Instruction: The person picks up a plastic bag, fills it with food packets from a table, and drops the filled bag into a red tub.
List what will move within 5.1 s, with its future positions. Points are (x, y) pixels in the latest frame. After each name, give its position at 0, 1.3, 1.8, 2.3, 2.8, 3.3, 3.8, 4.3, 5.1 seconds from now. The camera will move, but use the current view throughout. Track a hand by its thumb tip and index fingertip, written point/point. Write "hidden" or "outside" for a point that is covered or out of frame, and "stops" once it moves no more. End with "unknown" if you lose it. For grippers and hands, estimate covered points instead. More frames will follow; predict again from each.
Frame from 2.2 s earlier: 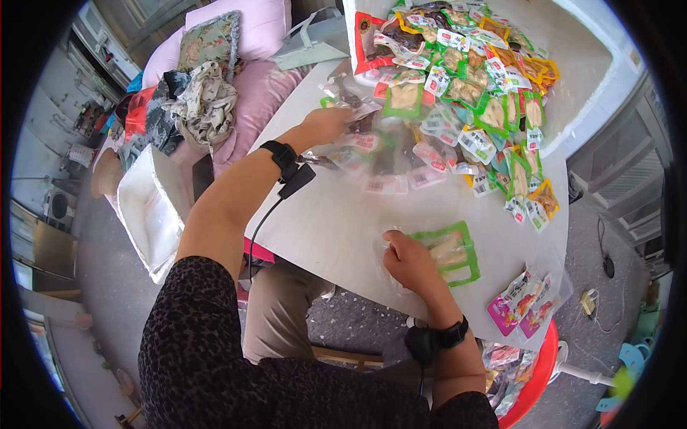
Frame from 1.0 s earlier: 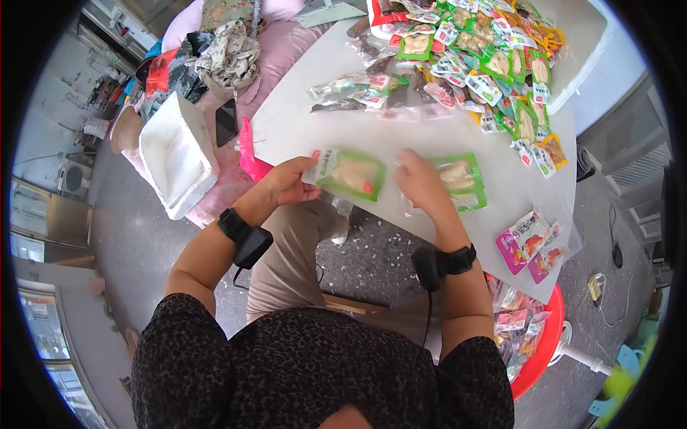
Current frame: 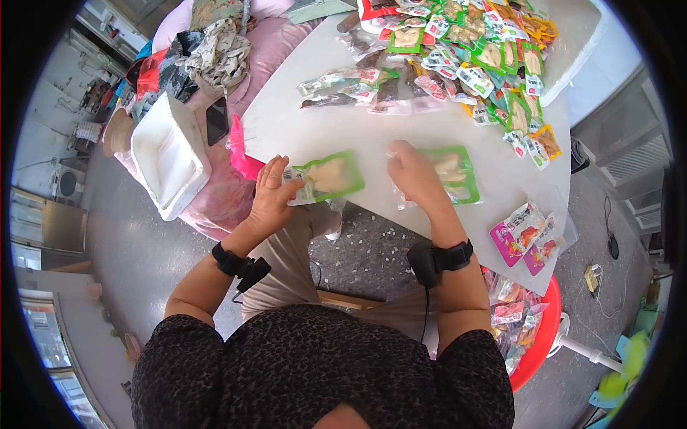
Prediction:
green food packet: (325, 177) (322, 172) (353, 173) (356, 171) (361, 172) (412, 161) (430, 159) (431, 157) (419, 164)
clear plastic bag with green food packets: (443, 177) (443, 176) (444, 176) (446, 177) (446, 177) (439, 176) (438, 173) (437, 172) (426, 179)
left hand: (286, 194)/(298, 179) (296, 186)/(303, 161) (324, 178)/(333, 161) (330, 174)/(331, 162) (333, 178)/(339, 159) (383, 176)/(392, 164) (383, 160)/(399, 161) (391, 167)/(399, 166) (376, 182)/(377, 182)
right hand: (394, 162)/(393, 151) (394, 161)/(393, 148) (396, 160)/(396, 148) (393, 166)/(397, 163) (389, 168)/(393, 162) (376, 174)/(378, 168) (385, 169)/(386, 165) (384, 167)/(385, 163) (375, 192)/(380, 171)

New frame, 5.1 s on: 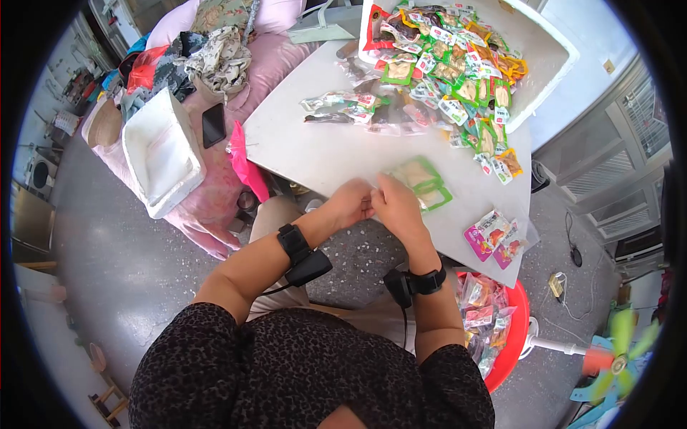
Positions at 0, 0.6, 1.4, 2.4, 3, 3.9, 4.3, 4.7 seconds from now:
green food packet: (411, 174) (401, 182) (393, 185) hidden hidden hidden hidden hidden
clear plastic bag with green food packets: (416, 186) (387, 206) (375, 211) (324, 245) (339, 287) (320, 321) (320, 316) (323, 314)
left hand: (374, 188)/(374, 189) (362, 203)/(361, 200) (351, 211)/(354, 190) (333, 184)/(334, 189) (331, 207)/(341, 205) (335, 251)/(328, 254) stops
right hand: (376, 195)/(381, 178) (391, 237)/(393, 228) (393, 242)/(393, 237) (399, 248)/(404, 234) (389, 266)/(392, 263) (420, 290)/(423, 289) (398, 287)/(406, 278) (394, 287)/(401, 282)

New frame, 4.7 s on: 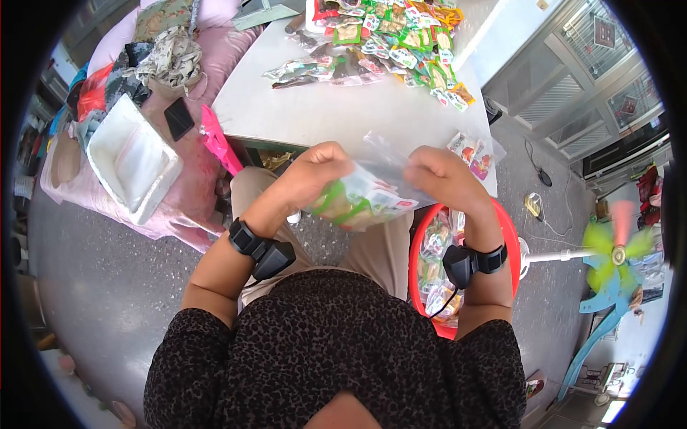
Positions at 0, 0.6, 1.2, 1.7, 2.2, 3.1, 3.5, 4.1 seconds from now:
clear plastic bag with green food packets: (371, 191) (500, 230) (469, 295) (470, 291) (470, 291) hidden hidden hidden
left hand: (348, 165)/(345, 170) (275, 168)/(275, 166) (269, 168)/(264, 166) (267, 168)/(262, 166) (267, 167)/(262, 164) (251, 170)/(249, 163) (156, 157)/(150, 153) (141, 172)/(142, 176)
right hand: (410, 176)/(414, 173) (503, 233)/(502, 237) (466, 295)/(465, 299) (492, 293)/(492, 296) (466, 243)/(465, 245) (389, 185)/(390, 178) stops

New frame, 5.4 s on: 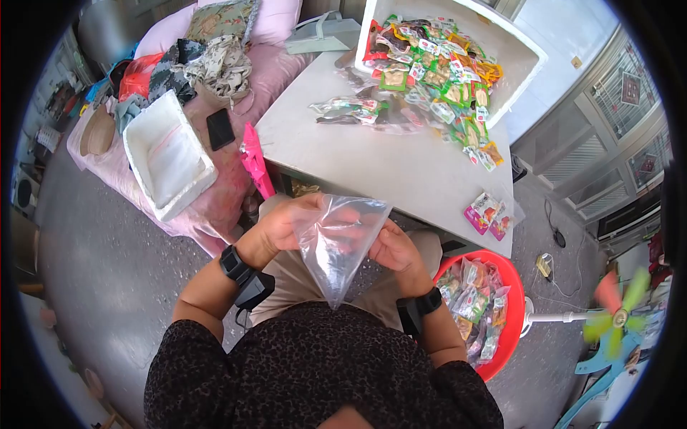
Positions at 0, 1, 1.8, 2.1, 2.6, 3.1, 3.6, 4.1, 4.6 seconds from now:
empty clear plastic bag: (341, 241) (365, 197) (370, 152) (370, 149) (377, 152) (381, 155) (384, 156) (406, 147) (426, 132)
left hand: (321, 212)/(338, 212) (320, 176)/(319, 178) (387, 161)/(385, 157) (388, 157)/(382, 159) (390, 158)/(389, 162) (394, 158)/(393, 164) (379, 154)/(375, 157) (356, 129)/(353, 128) (360, 108)/(361, 100)
right hand: (388, 229)/(359, 218) (405, 196)/(404, 198) (391, 148)/(389, 147) (396, 148)/(391, 148) (398, 151)/(392, 152) (400, 151)/(394, 153) (397, 155)/(394, 156) (432, 144)/(433, 142) (445, 139)/(446, 138)

